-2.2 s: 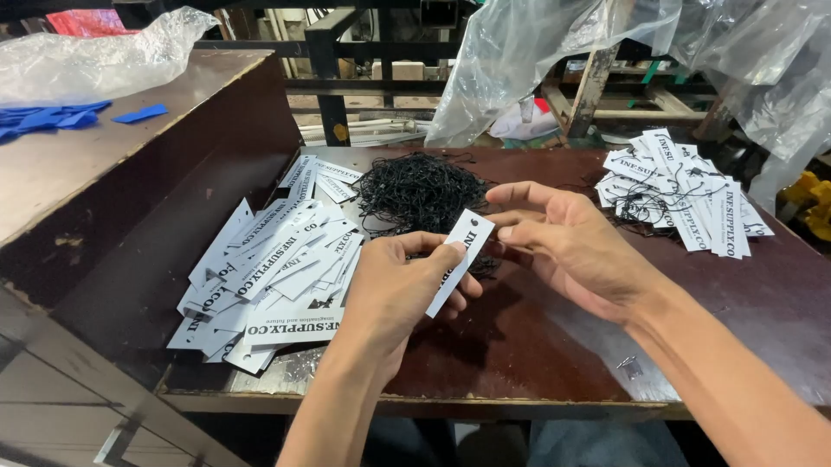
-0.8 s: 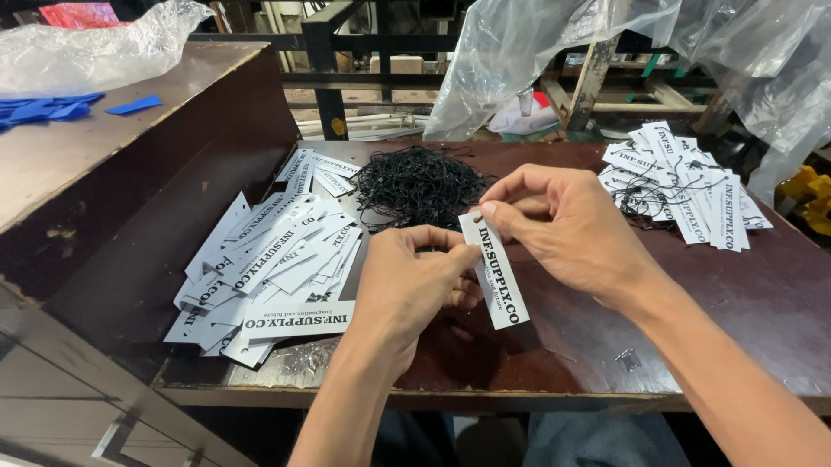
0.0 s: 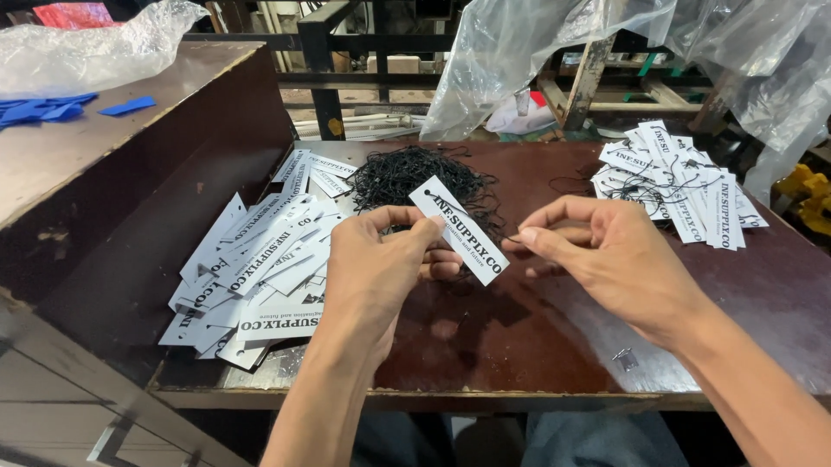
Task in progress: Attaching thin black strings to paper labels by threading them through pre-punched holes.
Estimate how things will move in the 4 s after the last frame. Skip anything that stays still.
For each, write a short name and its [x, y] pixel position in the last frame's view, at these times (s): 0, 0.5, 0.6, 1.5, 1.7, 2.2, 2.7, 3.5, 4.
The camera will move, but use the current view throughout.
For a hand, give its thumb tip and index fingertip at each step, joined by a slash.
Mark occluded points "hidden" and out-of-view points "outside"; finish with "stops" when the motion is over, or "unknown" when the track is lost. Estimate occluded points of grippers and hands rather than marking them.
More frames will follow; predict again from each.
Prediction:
white printed paper label: [458, 230] [459, 225] [457, 222] [481, 219] [487, 216] [683, 172] [685, 191] stops
thin black string: [500, 239] [529, 260] [531, 268] [490, 249] [497, 249] [687, 179] hidden hidden hidden
left hand: [442, 215]/[434, 230] [432, 215]/[430, 226] [431, 214]/[429, 223] [461, 212]/[457, 222] [466, 213]/[460, 221] [432, 227]/[437, 231] [352, 240]/[366, 231] [296, 237]/[283, 211] [355, 235]/[306, 204]
right hand: [520, 242]/[512, 242] [566, 270]/[564, 283] [574, 276]/[573, 288] [503, 278]/[507, 291] [514, 272]/[511, 287] [691, 193]/[695, 203] [658, 225]/[668, 240] [504, 269]/[502, 276] [501, 274]/[510, 282]

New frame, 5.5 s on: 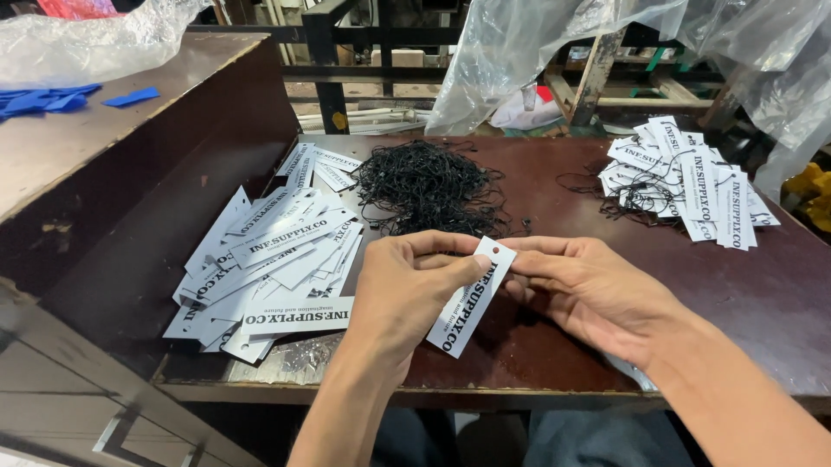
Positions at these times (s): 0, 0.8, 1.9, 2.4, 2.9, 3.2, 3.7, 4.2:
white printed paper label: [470, 297] [475, 297] [451, 308] [415, 287] [400, 270] [384, 278] [376, 283] [392, 291]
thin black string: [510, 266] [508, 258] [491, 261] [478, 269] [465, 284] [401, 245] [394, 249] [409, 255]
tangled clump of black strings: [444, 219] [444, 219] [444, 219] [444, 219] [444, 219] [444, 219] [428, 243] [453, 235]
left hand: [493, 262]/[487, 255] [494, 260]/[493, 258] [458, 270]/[481, 235] [417, 248]/[418, 214] [396, 228]/[386, 200] [387, 223]/[380, 206] [384, 227]/[376, 211] [402, 238]/[394, 224]
right hand: [509, 260]/[487, 251] [526, 267]/[485, 250] [509, 272]/[489, 259] [497, 284]/[483, 278] [482, 300]/[471, 293] [463, 289]/[455, 286] [443, 230]/[441, 232] [486, 207]/[477, 204]

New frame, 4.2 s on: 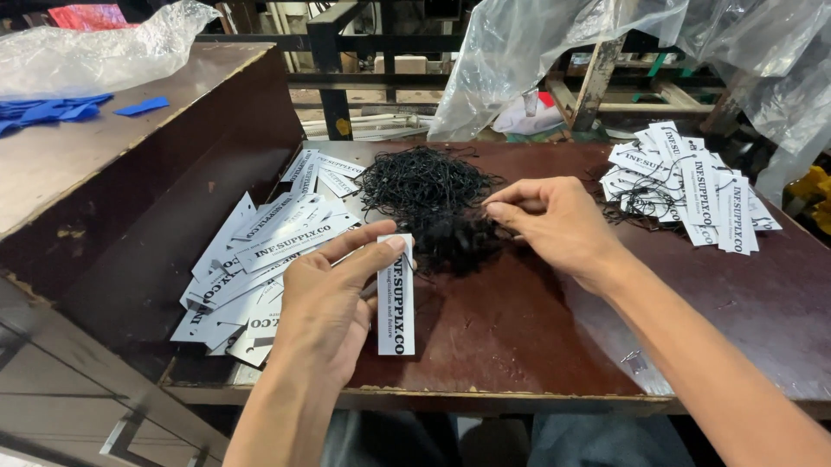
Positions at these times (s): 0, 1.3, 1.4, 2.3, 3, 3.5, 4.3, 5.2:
white printed paper label: [396, 294] [389, 273] [406, 267] [403, 281] [422, 272] [422, 269] [433, 251] [649, 193]
thin black string: [413, 259] [408, 236] [408, 234] hidden [432, 253] [429, 266] [522, 269] hidden
left hand: [406, 243]/[397, 229] [394, 226]/[385, 212] [393, 219]/[389, 211] [386, 237]/[379, 232] [399, 232]/[393, 226] [394, 231]/[390, 224] [400, 219]/[393, 213] [485, 248]/[484, 246]
right hand: [488, 212]/[479, 209] [532, 205]/[522, 211] [508, 228]/[505, 214] [493, 183]/[485, 180] [449, 241]/[442, 236] [443, 287]/[437, 285] [583, 296]/[569, 297] [675, 227]/[661, 217]

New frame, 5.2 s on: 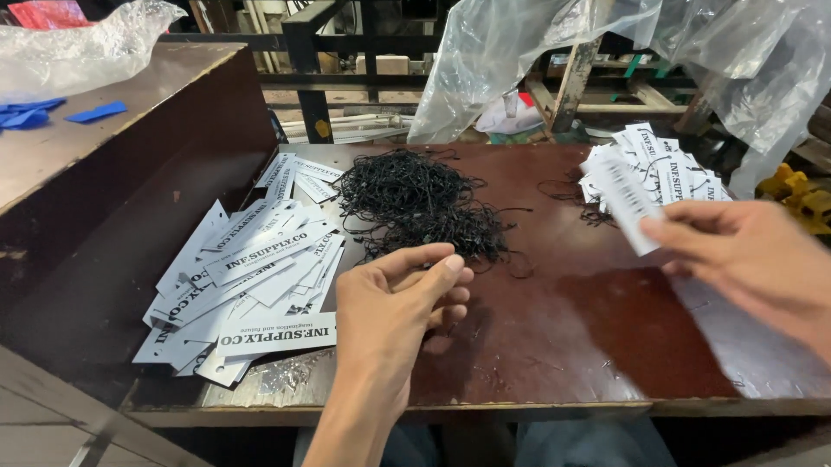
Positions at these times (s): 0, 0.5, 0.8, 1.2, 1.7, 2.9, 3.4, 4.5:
white printed paper label: [626, 200] [653, 161] [657, 169] stops
white printed paper label: hidden hidden hidden hidden [266, 251] [344, 239] [348, 256] [372, 267]
left hand: [463, 257]/[462, 255] [455, 267]/[457, 263] [445, 263]/[450, 255] [317, 218]/[318, 202] [266, 267]/[249, 241] [333, 242]/[327, 228] [349, 262]/[353, 236] [372, 207]/[391, 235]
right hand: [653, 230]/[639, 220] [670, 179]/[685, 172] [678, 163]/[691, 165] [629, 186]/[631, 180] [559, 253]/[558, 258] [570, 255]/[568, 243] [500, 275]/[489, 258] [539, 204]/[536, 210]

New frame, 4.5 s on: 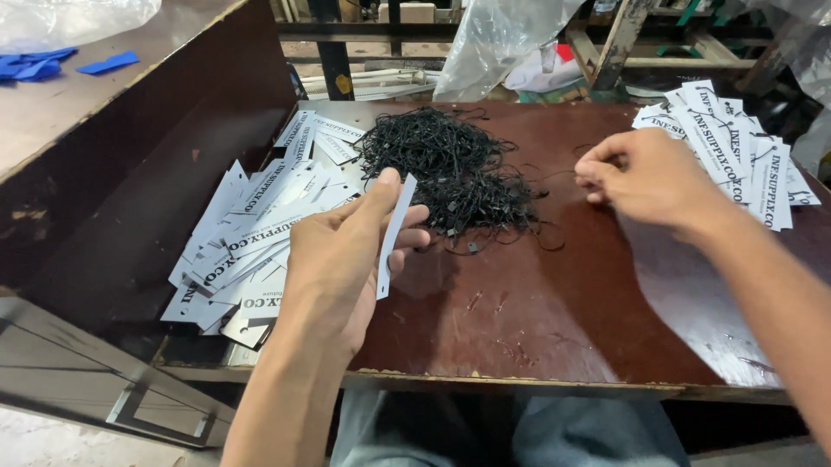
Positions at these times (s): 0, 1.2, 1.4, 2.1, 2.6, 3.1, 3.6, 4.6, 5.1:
white printed paper label: [395, 235] [496, 270] [501, 237] [453, 212] [456, 215] [451, 210] [451, 217] [443, 213] [425, 206]
thin black string: [552, 175] hidden hidden hidden [513, 240] [503, 233] [496, 233] [507, 234] [548, 205]
tangled clump of black strings: [475, 204] [475, 204] [475, 204] [475, 204] [475, 204] [475, 204] [475, 204] [475, 204] [488, 221]
left hand: [396, 172]/[416, 201] [496, 218]/[496, 207] [470, 202]/[465, 203] [475, 217]/[466, 217] [479, 217]/[464, 221] [479, 214]/[459, 217] [479, 226]/[463, 236] [462, 215]/[448, 220] [444, 207]/[400, 201]
right hand: [576, 171]/[571, 178] [509, 223]/[493, 230] [509, 226]/[495, 233] [522, 231]/[505, 229] [514, 240]/[498, 248] [506, 238]/[490, 249] [493, 225]/[488, 254] [528, 230]/[519, 231] [600, 184]/[596, 193]

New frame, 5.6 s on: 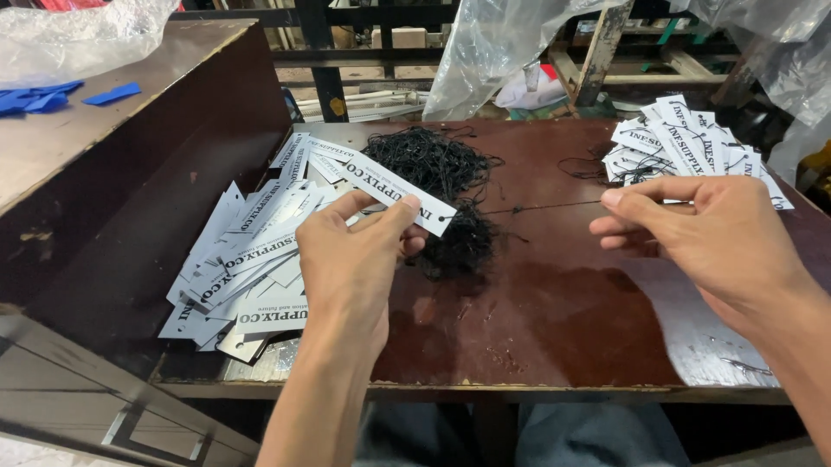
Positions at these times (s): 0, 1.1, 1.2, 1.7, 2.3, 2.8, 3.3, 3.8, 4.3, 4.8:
white printed paper label: [400, 195] [378, 157] [383, 158] [403, 157] [400, 180] [373, 146] [349, 121] [341, 126] [371, 119] [383, 134]
thin black string: [539, 208] [505, 270] [507, 271] [412, 242] [367, 265] [354, 244] [347, 210] [339, 222] [398, 206] [422, 216]
tangled clump of black strings: [454, 241] [443, 237] [443, 237] [443, 237] [447, 229] [435, 227] [446, 237] [480, 217] [461, 239] hidden
left hand: [415, 195]/[389, 197] [415, 181]/[372, 173] [418, 189]/[377, 174] [429, 196]/[387, 177] [392, 225]/[389, 196] [367, 177]/[353, 164] [351, 163]/[352, 143] [347, 166]/[340, 147] [403, 162]/[376, 156] [430, 164]/[401, 166]
right hand: [606, 193]/[601, 204] [541, 280]/[534, 304] [540, 286]/[532, 308] [456, 239]/[448, 204] [481, 196]/[475, 189] [510, 209]/[472, 177] [440, 207]/[441, 211] [495, 176]/[484, 159] [402, 214]/[400, 197] [408, 218]/[438, 208]

